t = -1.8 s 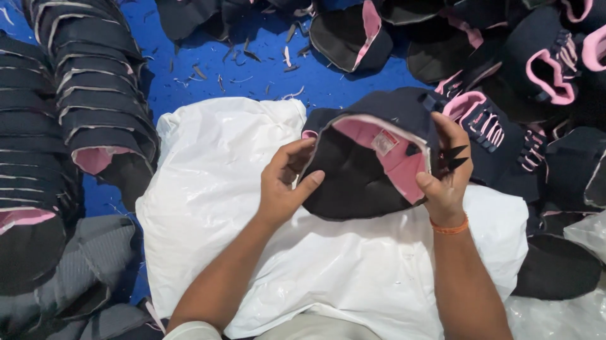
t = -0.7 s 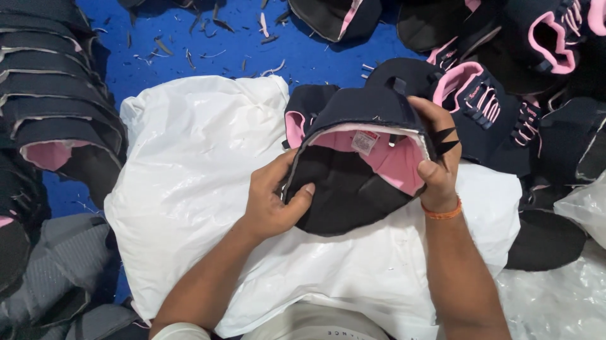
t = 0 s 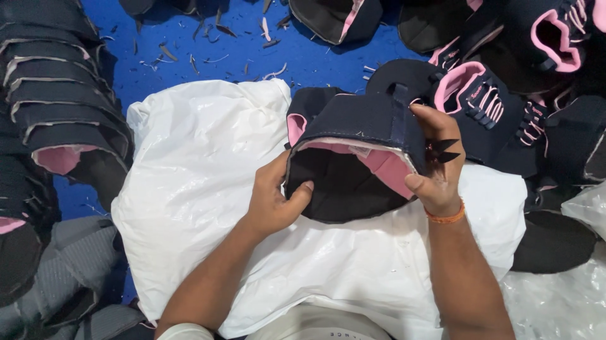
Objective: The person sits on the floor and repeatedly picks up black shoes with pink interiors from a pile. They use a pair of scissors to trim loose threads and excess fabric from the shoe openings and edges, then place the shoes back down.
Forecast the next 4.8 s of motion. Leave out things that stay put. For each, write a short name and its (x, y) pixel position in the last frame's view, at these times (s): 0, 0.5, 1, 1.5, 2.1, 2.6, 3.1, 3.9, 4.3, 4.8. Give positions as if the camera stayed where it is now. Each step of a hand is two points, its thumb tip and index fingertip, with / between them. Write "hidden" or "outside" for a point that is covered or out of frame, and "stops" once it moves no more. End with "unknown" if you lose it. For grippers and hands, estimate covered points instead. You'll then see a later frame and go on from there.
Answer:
navy shoe upper with pink lining: (356, 153) (323, 150) (95, 195) (110, 158) (82, 126) (73, 133) stops
navy shoe upper with pink lining: (336, 18) (336, 18) (336, 18) (336, 18) (336, 18) (336, 18) (336, 14) (350, 152) (336, 153) (337, 152)
red-handled thread scissors: (441, 151) (415, 109) (386, 141) (397, 131) (392, 134) (385, 136) (451, 117) (419, 129) (409, 132) (407, 129)
left hand: (305, 184)/(310, 154) (344, 184)/(340, 156) (197, 199)/(88, 149) (142, 126)/(116, 124) (132, 85)/(87, 74) (123, 96)/(104, 101) (363, 63)/(363, 47) (304, 137)/(282, 98) (313, 167)/(302, 122) (330, 159)/(304, 120)
right hand: (410, 179)/(420, 112) (388, 128)/(400, 94) (359, 146)/(351, 133) (369, 134)/(366, 124) (365, 138)/(365, 128) (362, 137)/(362, 124) (428, 106)/(423, 102) (385, 139)/(394, 106) (371, 148)/(373, 123) (372, 150)/(369, 128)

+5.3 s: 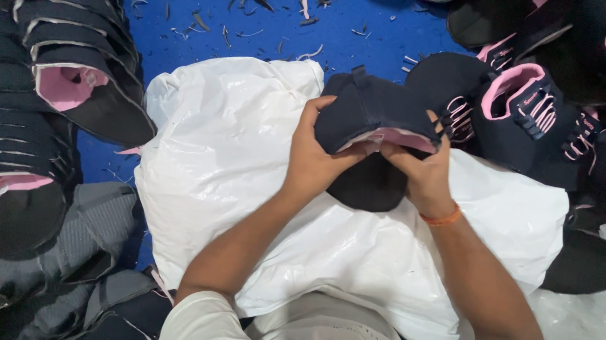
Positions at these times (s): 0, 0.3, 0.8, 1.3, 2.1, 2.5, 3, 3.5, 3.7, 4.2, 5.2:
navy shoe upper with pink lining: (375, 140) (364, 143) (365, 146) (368, 146) (363, 149) (360, 150) (372, 151) (369, 150) (364, 151) (367, 152) (376, 146)
red-handled thread scissors: (442, 127) (425, 127) (426, 126) (424, 133) (416, 138) (413, 140) (450, 125) (449, 136) (437, 133) (443, 135) (460, 127)
left hand: (372, 148)/(341, 103) (359, 142)/(334, 99) (355, 143)/(325, 89) (360, 144)/(351, 132) (356, 138)/(351, 123) (349, 143)/(346, 139) (334, 136)/(324, 80) (335, 148)/(342, 99) (334, 150)/(342, 98) (335, 155)/(346, 100) (340, 157)/(348, 97)
right hand: (387, 149)/(398, 119) (378, 144)/(385, 116) (381, 142)/(386, 115) (379, 140)/(394, 120) (372, 141)/(386, 127) (369, 142)/(383, 126) (407, 139)/(413, 108) (406, 138)/(428, 108) (402, 142)/(414, 107) (399, 135)/(414, 107) (414, 129)/(424, 103)

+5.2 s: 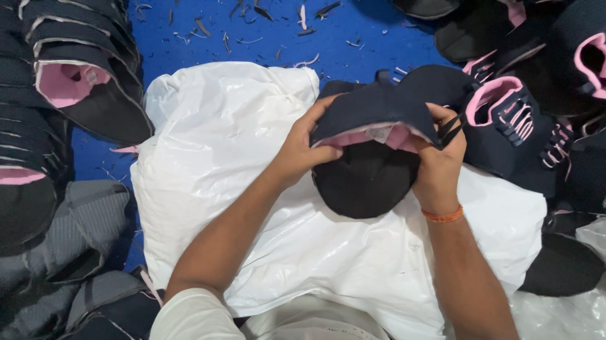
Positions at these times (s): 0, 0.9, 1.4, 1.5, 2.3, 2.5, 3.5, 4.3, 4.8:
navy shoe upper with pink lining: (371, 146) (368, 125) (365, 148) (366, 148) (376, 133) (375, 132) (405, 144) (443, 199) (439, 204)
red-handled thread scissors: (448, 131) (444, 115) (438, 122) (439, 122) (451, 114) (451, 113) (462, 171) (460, 260) (458, 244)
left hand: (336, 156)/(346, 99) (330, 143)/(350, 101) (329, 164)/(352, 84) (330, 163)/(352, 83) (349, 133)/(344, 99) (350, 132)/(332, 81) (388, 170)/(380, 163) (445, 225)/(449, 213) (442, 223)/(439, 217)
right hand: (406, 132)/(416, 108) (409, 118)/(421, 98) (400, 136)/(409, 105) (400, 136)/(408, 106) (414, 118)/(423, 97) (414, 118)/(423, 97) (428, 164)/(433, 148) (436, 270)/(458, 241) (447, 248)/(467, 241)

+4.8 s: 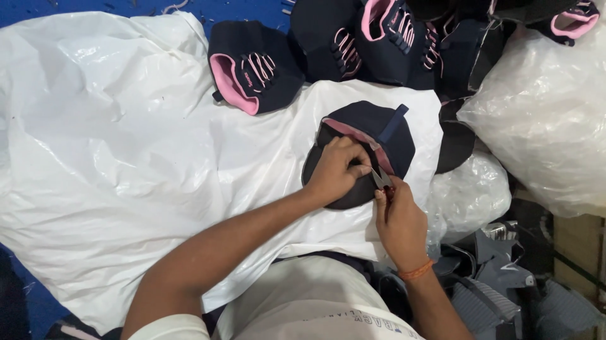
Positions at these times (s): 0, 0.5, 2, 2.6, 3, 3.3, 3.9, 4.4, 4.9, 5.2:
navy shoe upper with pink lining: (360, 154) (363, 155) (365, 151) (355, 150) (359, 141) (363, 148) (343, 72) (293, 70) (334, 43) (323, 56)
red-handled thread scissors: (383, 184) (381, 179) (355, 165) (343, 160) (434, 178) (472, 156) (406, 111) (371, 66) (373, 73) (357, 86)
left hand: (367, 170)/(363, 166) (362, 178)/(360, 172) (329, 135)/(325, 135) (339, 140)/(335, 140) (360, 163)/(361, 145) (363, 184)/(366, 165) (354, 133)/(335, 111) (289, 81)/(292, 95) (328, 106)/(311, 69) (284, 78)/(280, 87)
right hand: (377, 191)/(389, 179) (375, 190)/(386, 178) (351, 176)/(365, 163) (343, 169)/(357, 167) (418, 186)/(430, 175) (444, 153)/(463, 148) (370, 124)/(407, 78) (345, 77)/(359, 33) (343, 82)/(366, 41) (325, 98)/(353, 52)

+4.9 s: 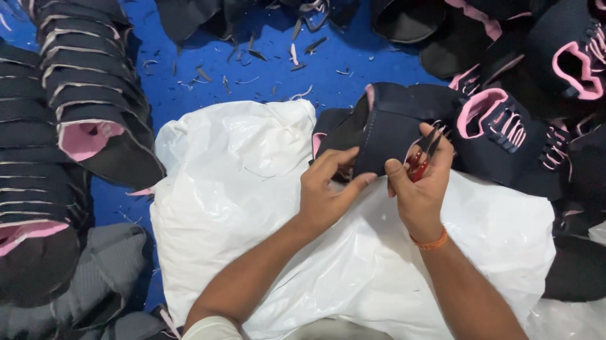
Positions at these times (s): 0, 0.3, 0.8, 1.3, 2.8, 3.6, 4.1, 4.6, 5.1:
navy shoe upper with pink lining: (383, 130) (375, 140) (370, 143) (369, 140) (359, 137) (338, 203) (336, 207) (387, 198) (385, 195)
red-handled thread scissors: (422, 156) (405, 165) (409, 163) (414, 161) (355, 177) (394, 140) (396, 126) (448, 123) (447, 129)
left hand: (371, 178)/(358, 148) (340, 152)/(337, 158) (350, 158)/(345, 131) (348, 156)/(345, 163) (331, 155)/(328, 159) (359, 172)/(355, 172) (362, 189)/(368, 185) (349, 186)/(353, 125) (356, 189)/(358, 131)
right hand: (391, 160)/(419, 129) (372, 171)/(406, 137) (377, 167)/(406, 135) (384, 161)/(411, 136) (349, 192)/(365, 176) (379, 143)/(389, 137) (389, 139)/(387, 131) (453, 138)/(434, 128) (451, 146)/(429, 140)

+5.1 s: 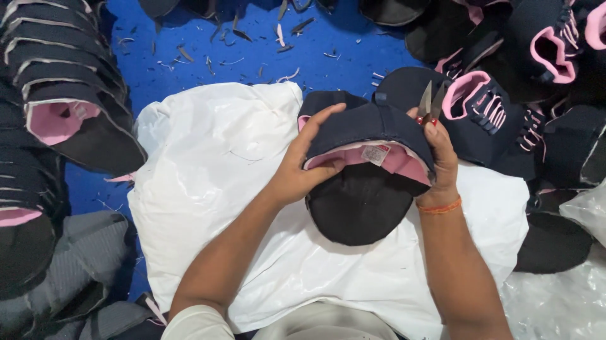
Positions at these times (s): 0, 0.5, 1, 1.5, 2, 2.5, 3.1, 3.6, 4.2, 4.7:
navy shoe upper with pink lining: (367, 170) (117, 120) (108, 135) (92, 146) (96, 158) stops
navy shoe upper with pink lining: hidden hidden (402, 54) (402, 54) (402, 54) (363, 78) (363, 164) (362, 171) (334, 168) (330, 201)
red-handled thread scissors: (429, 108) (421, 103) (414, 111) (402, 114) (436, 128) (472, 117) (436, 152) (425, 146) (416, 183) (365, 163)
left hand: (339, 168)/(341, 108) (82, 122)/(36, 84) (87, 140)/(64, 141) (160, 148)/(113, 121) (381, 87)/(408, 62) (363, 55)/(361, 12) (341, 174)/(332, 124) (342, 168)/(331, 131) (322, 152)/(322, 133) (340, 180)/(348, 168)
right hand: (432, 125)/(411, 120) (409, 110)/(408, 106) (393, 122)/(400, 125) (386, 126)/(382, 120) (420, 121)/(415, 121) (444, 111)/(465, 99) (388, 164)/(402, 132) (387, 154)/(399, 135) (370, 186)/(414, 156) (359, 165)/(370, 151)

